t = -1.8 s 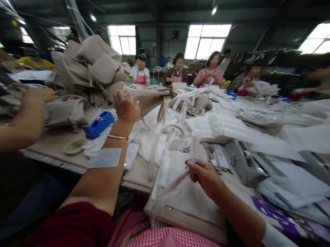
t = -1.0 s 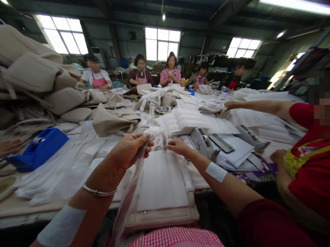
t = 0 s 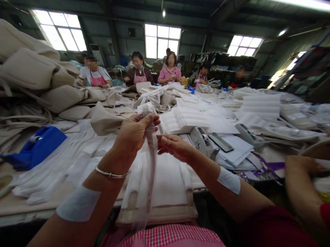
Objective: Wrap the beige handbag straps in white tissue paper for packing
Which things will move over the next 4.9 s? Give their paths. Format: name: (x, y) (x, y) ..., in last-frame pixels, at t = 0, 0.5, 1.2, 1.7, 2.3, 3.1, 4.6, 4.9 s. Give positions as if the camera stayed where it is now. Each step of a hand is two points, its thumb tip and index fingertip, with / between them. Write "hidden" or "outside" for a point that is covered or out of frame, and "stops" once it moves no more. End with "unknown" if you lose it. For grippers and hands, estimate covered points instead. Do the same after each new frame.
beige handbag with tissue-wrapped straps: (159, 184) (158, 187) (163, 190) (163, 192) (162, 194) (146, 172) (158, 197) (160, 200)
left hand: (155, 115)/(154, 115) (161, 132)/(159, 140) (160, 161)/(160, 160) unknown
right hand: (159, 141)/(152, 144) (155, 158)/(155, 161) (156, 166)/(155, 180) unknown

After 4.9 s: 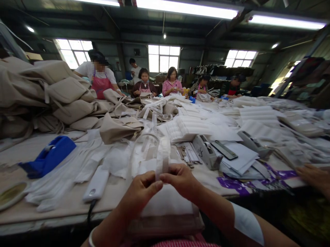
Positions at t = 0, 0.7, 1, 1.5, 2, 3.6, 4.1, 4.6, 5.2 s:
right hand: (160, 176)/(163, 180) (162, 172)/(167, 177) (162, 180)/(164, 186) (161, 174)/(162, 178) (166, 169)/(171, 177) (171, 158)/(172, 164) (167, 168)/(168, 171) (193, 172)/(197, 181) (188, 196)/(193, 201)

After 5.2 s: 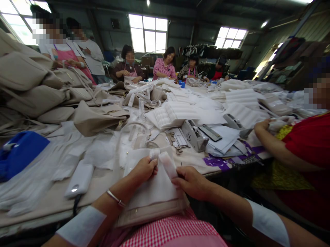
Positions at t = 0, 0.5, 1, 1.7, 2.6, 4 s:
beige handbag with tissue-wrapped straps: (152, 187) (137, 182) (127, 186) (125, 188) (130, 189) (129, 187)
left hand: (158, 161)/(157, 166) (153, 173)/(156, 178) (159, 175)/(159, 179) (159, 183)/(157, 185) (160, 181)/(161, 188) (159, 182)/(161, 188)
right hand: (174, 181)/(179, 185) (155, 172)/(157, 179) (157, 179)/(158, 189) (150, 172)/(155, 158) (167, 156)/(167, 154) (169, 157)/(170, 157)

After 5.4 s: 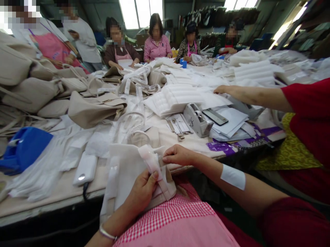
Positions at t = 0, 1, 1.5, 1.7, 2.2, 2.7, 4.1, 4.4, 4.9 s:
beige handbag with tissue-wrapped straps: (134, 177) (125, 180) (124, 180) (124, 179) (125, 179) (122, 180) (121, 181) (121, 178) (121, 177)
left hand: (158, 173)/(160, 179) (157, 175)/(159, 176) (156, 176)/(158, 176) (156, 176)/(157, 177) (157, 176)/(158, 177) (157, 176)/(158, 177) (157, 177)/(160, 178) (147, 170)/(150, 176) (146, 168)/(144, 173)
right hand: (164, 161)/(167, 165) (163, 164)/(162, 165) (159, 164)/(161, 166) (158, 163)/(163, 165) (163, 164)/(169, 164) (157, 169)/(159, 169) (147, 174)/(148, 169) (149, 169)/(149, 168) (149, 169)/(148, 166)

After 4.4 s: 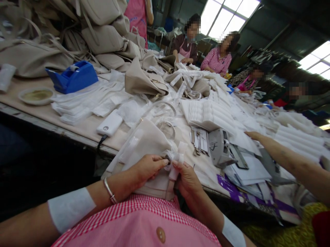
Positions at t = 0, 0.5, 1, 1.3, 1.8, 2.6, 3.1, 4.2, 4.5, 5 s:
small flat metal tool: (166, 159) (161, 159) (164, 164) (159, 159) (161, 163) (162, 161) (166, 165) (164, 162) stops
left hand: (170, 162)/(167, 168) (170, 159)/(164, 162) (171, 169)/(172, 166) (167, 159)/(164, 169) (172, 170)/(174, 165) (169, 167)/(171, 164) (178, 175)/(174, 164) (181, 171)/(174, 177) (179, 171)/(174, 177) (178, 172)/(174, 175)
right hand: (173, 162)/(170, 160) (173, 162)/(170, 158) (176, 161)/(175, 163) (176, 162)/(173, 160) (175, 161)/(173, 161) (177, 161)/(173, 160) (177, 161)/(173, 157) (179, 166)/(173, 161) (180, 172)/(177, 175) (187, 170)/(183, 174)

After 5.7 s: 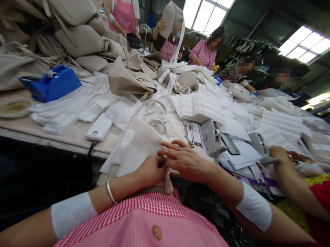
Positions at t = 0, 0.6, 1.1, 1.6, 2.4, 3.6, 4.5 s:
beige handbag with tissue-wrapped straps: (137, 153) (137, 152) (138, 154) (137, 154) (142, 153) (144, 157) (143, 155)
left hand: (168, 167)/(169, 167) (171, 167)/(171, 164) (170, 166)/(172, 161) (170, 167)/(170, 172) stops
right hand: (170, 168)/(165, 171) (166, 164)/(168, 167) (169, 161)/(168, 164) (165, 163)/(167, 165) (175, 169)/(171, 168) (172, 163)/(171, 169) (171, 163)/(174, 170)

